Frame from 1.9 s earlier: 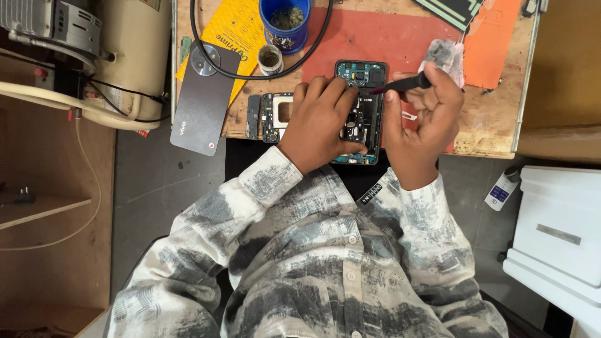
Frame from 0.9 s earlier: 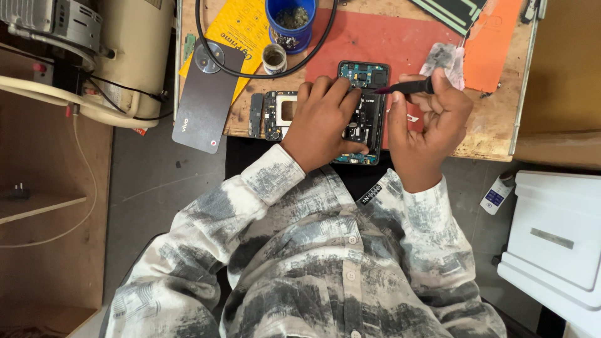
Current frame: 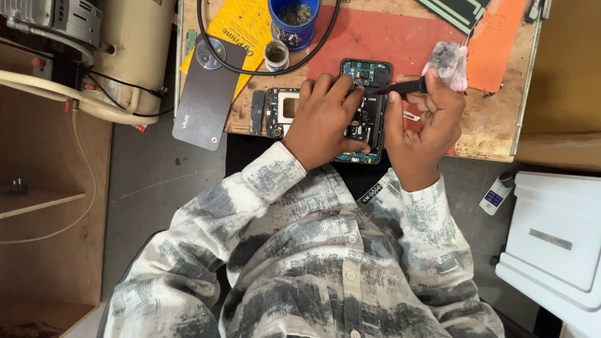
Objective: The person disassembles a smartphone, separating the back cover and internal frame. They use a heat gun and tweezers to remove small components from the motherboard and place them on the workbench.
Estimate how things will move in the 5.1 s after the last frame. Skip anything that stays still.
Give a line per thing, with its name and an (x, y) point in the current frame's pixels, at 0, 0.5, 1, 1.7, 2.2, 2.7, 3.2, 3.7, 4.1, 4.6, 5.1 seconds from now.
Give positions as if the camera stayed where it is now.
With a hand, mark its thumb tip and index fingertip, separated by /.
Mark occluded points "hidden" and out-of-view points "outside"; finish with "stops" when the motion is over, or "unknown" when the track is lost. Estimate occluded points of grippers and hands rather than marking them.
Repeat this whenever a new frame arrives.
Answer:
white and black phone midframe: (288, 114) (289, 114) (288, 114) (288, 113) (344, 72) (263, 170) (251, 215) (261, 228) stops
black and purple screwdriver: (404, 87) (403, 87) (403, 87) (413, 85) (428, 102) (375, 127) (387, 123) (366, 130) (352, 117) hidden hidden
left hand: (360, 153)/(361, 90) (362, 153)/(361, 90) (361, 153)/(361, 92) (361, 155)/(362, 91) (367, 91)/(359, 66) (222, 104)/(277, 115) (211, 160)/(264, 162) (228, 167)/(279, 174) stops
right hand: (394, 94)/(428, 78) (396, 94)/(429, 78) (395, 94)/(425, 76) (405, 91)/(443, 73) (438, 108)/(451, 61) (361, 129)/(364, 124) (375, 125)/(374, 115) (361, 134)/(364, 122) (350, 123)/(357, 115) (347, 109)/(375, 90) (345, 124)/(394, 86)

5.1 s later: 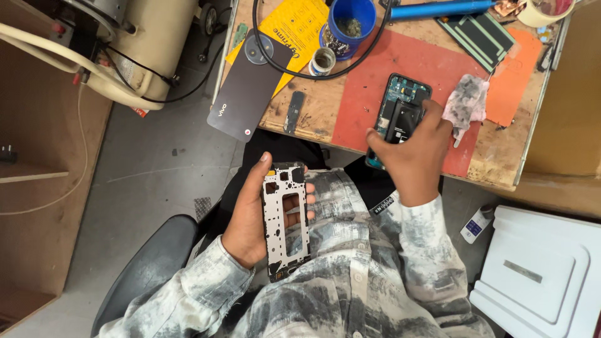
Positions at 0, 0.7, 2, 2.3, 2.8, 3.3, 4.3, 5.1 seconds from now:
opened Samsung phone with teal motherboard: (398, 120) (468, 122) (455, 34) (468, 32) stops
black Samsung battery: (405, 123) hidden (486, 33) (491, 31) stops
stained pink and white cloth: (467, 102) (467, 102) (467, 102) (467, 102) (467, 102) (467, 102) (467, 102) (507, 100)
left hand: (264, 156)/(305, 171) (261, 156)/(303, 172) (257, 158)/(298, 175) (259, 158)/(298, 178) (256, 159)/(300, 174) (258, 161)/(301, 177) (259, 159)/(296, 183) (262, 159)/(298, 183)
right hand: (371, 134)/(425, 105) (476, 136)/(470, 113) (459, 60)/(487, 24) (458, 72)/(454, 43) (450, 117)/(453, 109) (426, 141)/(433, 136) (489, 97)/(493, 95) (487, 96)/(497, 92)

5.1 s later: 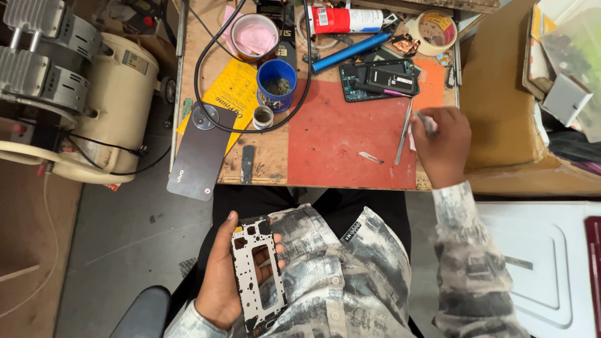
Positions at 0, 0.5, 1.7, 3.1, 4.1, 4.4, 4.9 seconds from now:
black and purple screwdriver: (383, 90) (383, 90) (383, 90) (383, 90) (383, 90) (383, 90) (404, 90)
opened Samsung phone with teal motherboard: (376, 81) (376, 81) (376, 81) (376, 81) (376, 81) (376, 81) (397, 57)
black Samsung battery: (391, 81) (391, 81) (391, 81) (391, 81) (391, 81) (391, 81) (404, 54)
stained pink and white cloth: (425, 125) (408, 108) (418, 134) stops
right hand: (416, 121)/(423, 117) (399, 98)/(403, 99) (357, 140)/(346, 118) (343, 137)/(327, 115) (320, 151)/(319, 138) (385, 107)/(377, 58) (404, 80)/(401, 24)

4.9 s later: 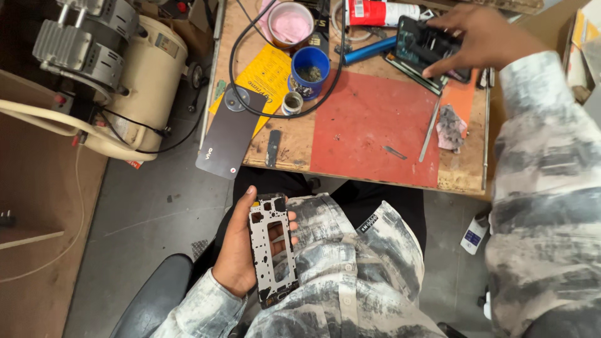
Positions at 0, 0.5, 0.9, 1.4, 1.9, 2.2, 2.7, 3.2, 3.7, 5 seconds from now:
black and purple screwdriver: (430, 87) (448, 89) hidden hidden hidden (441, 83) stops
opened Samsung phone with teal motherboard: (432, 49) (446, 73) (435, 62) (445, 72) stops
black Samsung battery: (439, 47) (450, 68) (441, 63) (445, 68) (449, 72) stops
right hand: (430, 79)/(432, 23) (436, 97)/(454, 54) (425, 88)/(435, 58) (418, 78)/(415, 70) (410, 75)/(412, 70) (370, 107)/(370, 99) (346, 133)/(340, 129) (347, 145)/(337, 139) (345, 144)/(337, 142) (377, 107)/(376, 103)

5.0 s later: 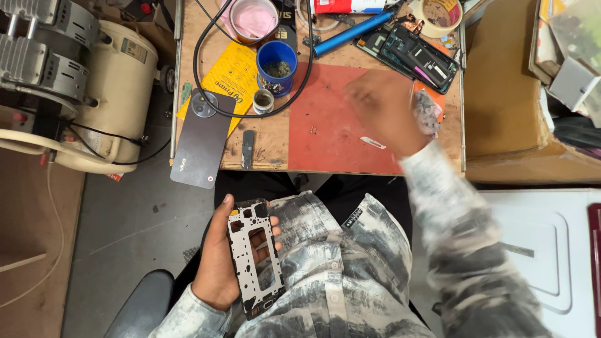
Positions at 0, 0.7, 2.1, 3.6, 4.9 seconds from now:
opened Samsung phone with teal motherboard: (419, 59) (419, 59) (419, 59) (419, 59) (406, 47)
black Samsung battery: (427, 60) (427, 60) (427, 60) (427, 60) (416, 53)
small metallic speaker magnet: hidden (466, 53) (315, 130) (330, 59) (336, 62)
right hand: (353, 98)/(351, 93) (476, 58)/(478, 51) (325, 139)/(324, 137) (340, 61)/(338, 55) (402, 78)/(421, 35)

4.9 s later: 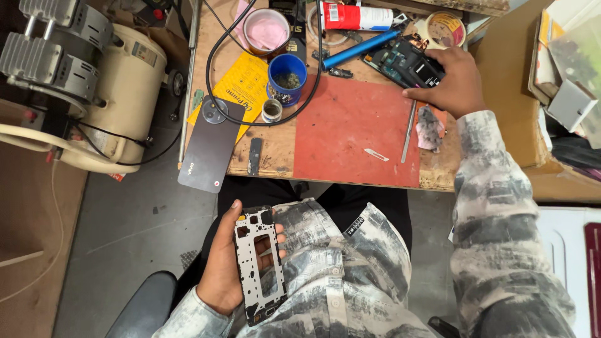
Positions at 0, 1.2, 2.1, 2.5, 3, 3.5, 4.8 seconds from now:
white and black phone midframe: (260, 265) (269, 259) (268, 248) (316, 208) (419, 85) (476, 88) (476, 88)
opened Samsung phone with teal motherboard: (413, 66) (348, 128) (360, 135) stops
black Samsung battery: (423, 71) (359, 125) (420, 79) stops
left hand: (234, 202)/(270, 217) (237, 203)/(274, 216) (230, 201)/(273, 206) (259, 185)/(296, 175) (346, 192)/(341, 149) (345, 192)/(345, 151) outside
right hand: (408, 95)/(428, 55) (362, 137)/(369, 117) (372, 135)/(373, 124) (327, 223)/(318, 237) (419, 99)/(404, 111) (414, 139)/(419, 127) (378, 186)/(388, 174)

